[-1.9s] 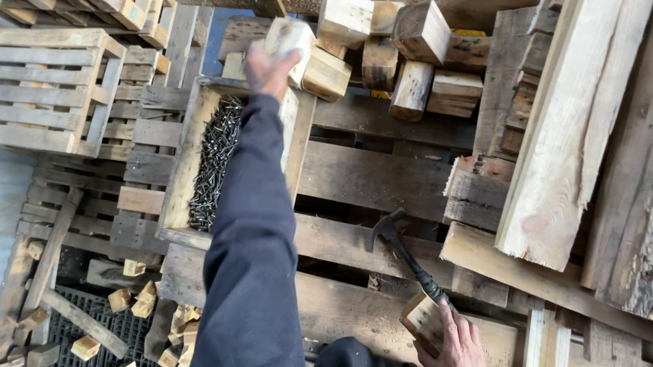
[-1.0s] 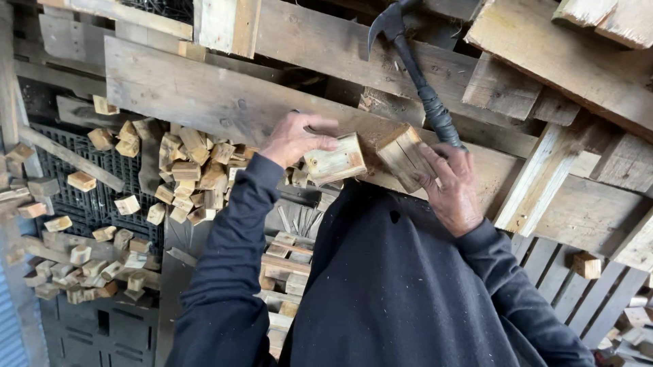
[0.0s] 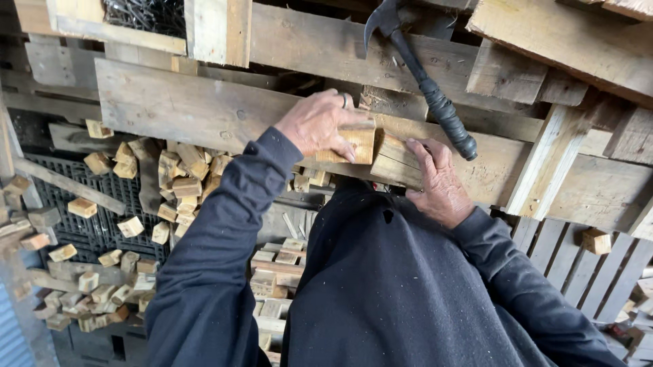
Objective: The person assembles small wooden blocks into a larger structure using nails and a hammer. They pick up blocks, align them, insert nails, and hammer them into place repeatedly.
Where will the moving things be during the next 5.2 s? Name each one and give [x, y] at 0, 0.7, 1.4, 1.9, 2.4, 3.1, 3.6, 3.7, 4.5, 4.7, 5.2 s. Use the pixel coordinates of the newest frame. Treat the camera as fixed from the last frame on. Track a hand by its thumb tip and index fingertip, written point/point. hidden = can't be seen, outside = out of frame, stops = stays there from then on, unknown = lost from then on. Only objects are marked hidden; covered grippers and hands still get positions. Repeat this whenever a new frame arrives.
pale wooden block: [345, 141] [361, 149] [359, 131] [359, 160] [362, 157] [377, 160] [369, 151] [368, 150] [364, 149] stops
brown wooden block with knot: [400, 161] [405, 159] [410, 148] [396, 173] [408, 157] [410, 168] [400, 159] [400, 160] [404, 164] [403, 161] [399, 160]
left hand: [349, 166]/[367, 123] [373, 173]/[394, 120] [371, 154]/[395, 115] [363, 188]/[380, 129] [365, 189]/[378, 127] [385, 187]/[396, 136] [361, 171]/[379, 125] [360, 171]/[380, 124] [365, 190]/[363, 111] [348, 174]/[369, 124] [345, 170]/[364, 126]
right hand: [410, 195]/[410, 141] [417, 189]/[417, 134] [427, 158]/[425, 128] [402, 201]/[404, 155] [401, 196]/[430, 142] [421, 193]/[424, 148] [418, 186]/[417, 140] [415, 187]/[412, 140] [419, 190]/[417, 144] [412, 188]/[417, 142] [410, 183]/[413, 139]

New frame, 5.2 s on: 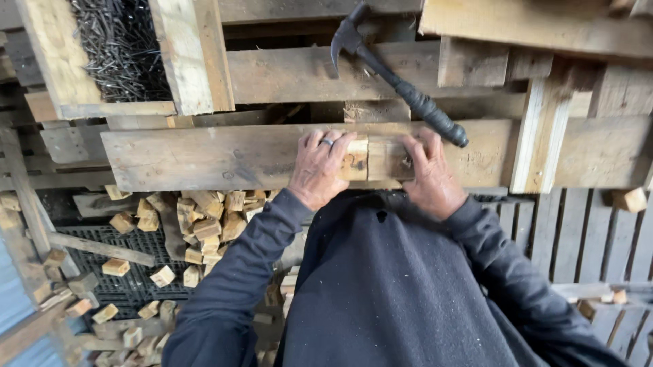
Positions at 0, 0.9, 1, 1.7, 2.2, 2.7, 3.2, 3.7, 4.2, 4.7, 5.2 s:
pale wooden block: [349, 159] [321, 150] [321, 150] [321, 150] [321, 150] [308, 163] [323, 166] [323, 166] [323, 166] [323, 166] [364, 168]
brown wooden block with knot: [392, 160] [385, 160] [385, 163] [388, 157] [388, 157] [384, 173] [385, 173] [496, 180] [495, 170] [495, 170] [486, 161]
yellowish wooden block with nail holes: hidden outside outside [349, 93] [484, 162] [439, 179] [437, 179] [635, 176] [622, 171] outside outside
left hand: [343, 181]/[350, 136] outside outside [301, 131]/[346, 62] [372, 192]/[361, 124] [363, 197]/[370, 152] [381, 199]/[389, 145] [485, 200]/[506, 157] [489, 194]/[495, 142] [297, 180]/[284, 119] [356, 182]/[349, 140]
right hand: [409, 180]/[400, 137] [388, 177]/[382, 145] [388, 179]/[383, 149] [401, 181]/[426, 83] [480, 198]/[519, 142] [440, 200]/[457, 162] [447, 205]/[457, 157] [619, 202]/outside outside [541, 215]/[580, 157] [492, 177]/[488, 132]

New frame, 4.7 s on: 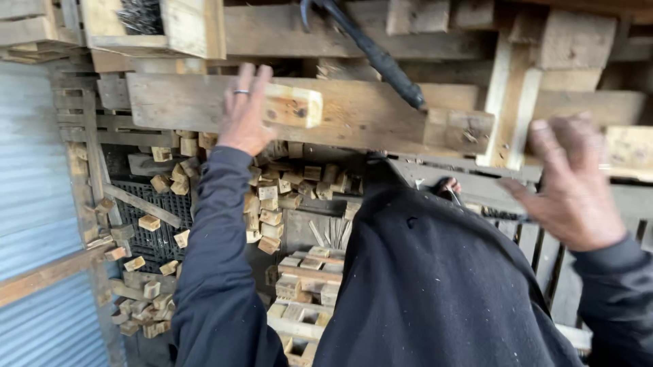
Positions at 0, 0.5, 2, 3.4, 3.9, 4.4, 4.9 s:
pale wooden block: [291, 106] [326, 117] [311, 118] stops
brown wooden block with knot: [458, 131] [461, 133] [461, 140] hidden hidden [467, 141] [467, 141]
long pale wooden plank: outside outside outside outside outside [390, 26] outside
left hand: [274, 132]/[263, 69] [330, 142]/[323, 97] outside [455, 97]/[444, 83] [424, 109]/[408, 106] [358, 34]/[393, 15] [390, 75]/[388, 0]
right hand: [504, 186]/[539, 118] [464, 149]/[467, 104] [430, 166]/[445, 123] [500, 60]/[485, 50] [447, 90]/[444, 73] [388, 145]/[401, 85] [367, 176]/[409, 85]

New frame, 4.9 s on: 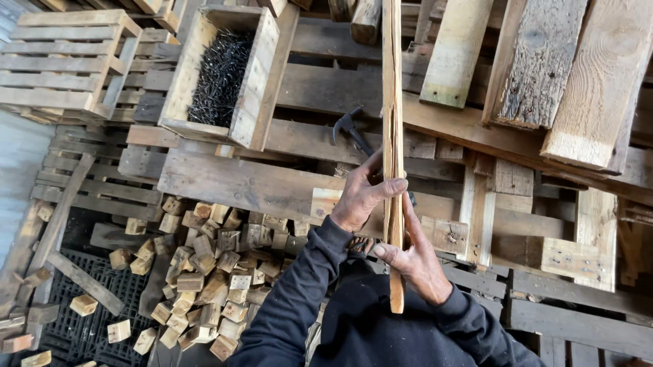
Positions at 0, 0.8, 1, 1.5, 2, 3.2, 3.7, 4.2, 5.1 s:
yellowish wooden block with nail holes: [569, 259] [569, 259] [569, 259] [569, 259] [569, 259] [573, 278] [571, 278] [571, 278] hidden
long pale wooden plank: [393, 138] [376, 140] [362, 120] [431, 244] [423, 244] [413, 241] [408, 244] [400, 239] [427, 238]
left hand: [402, 184]/[398, 145] [372, 179]/[384, 156] [367, 142]/[370, 140] [409, 246]/[399, 226] [434, 236]/[437, 216] [522, 297]/[563, 252] [523, 300]/[564, 254] [525, 294]/[566, 251] [449, 289]/[442, 261]
right hand: [378, 252]/[406, 195] [372, 249]/[397, 194] [362, 259]/[391, 198] [535, 294]/[522, 282] [523, 307]/[517, 307] [527, 293]/[559, 261] [528, 298]/[555, 262] [531, 297]/[556, 259] [552, 299]/[602, 289]

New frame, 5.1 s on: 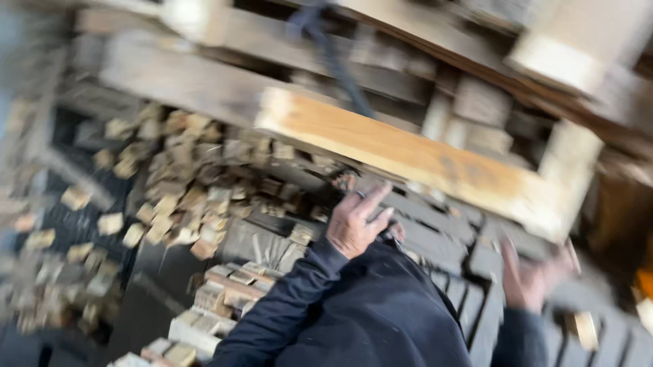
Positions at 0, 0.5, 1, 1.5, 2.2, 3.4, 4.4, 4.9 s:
handful of dark nails: hidden hidden hidden hidden outside outside outside [258, 74]
left hand: [389, 212]/[387, 182] [190, 49]/[189, 37] outside outside outside outside outside [266, 65]/[279, 69]
right hand: [500, 240]/[553, 235] [302, 142]/[302, 135] [199, 19]/[193, 2] [199, 20]/[188, 5] outside outside outside [343, 103]/[352, 93]

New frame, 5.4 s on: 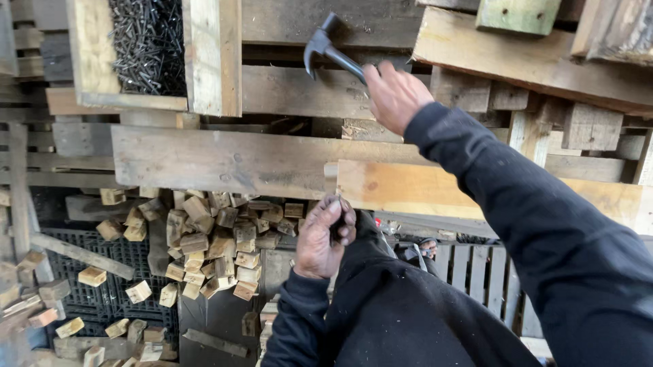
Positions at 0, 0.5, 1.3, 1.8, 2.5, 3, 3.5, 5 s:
claw hammer with black wrapped handle: [352, 66] [470, 272] [563, 295] [605, 317] [600, 313] [547, 295] [546, 265] [588, 286]
handful of dark nails: [340, 216] [421, 239] [581, 211] hidden hidden hidden hidden [582, 180]
left hand: [335, 203]/[341, 207] [422, 235]/[422, 237] [596, 222]/[589, 212] [611, 235]/[616, 228] [609, 237]/[619, 234] [582, 197]/[590, 186] [625, 215]/[627, 206] [597, 180]/[589, 178]
right hand: [377, 95]/[376, 78] [484, 318]/[489, 277] [527, 320]/[512, 309] [565, 341]/[545, 328] [572, 339]/[546, 329] [512, 317]/[496, 311] [492, 284]/[468, 276] [563, 313]/[546, 318]

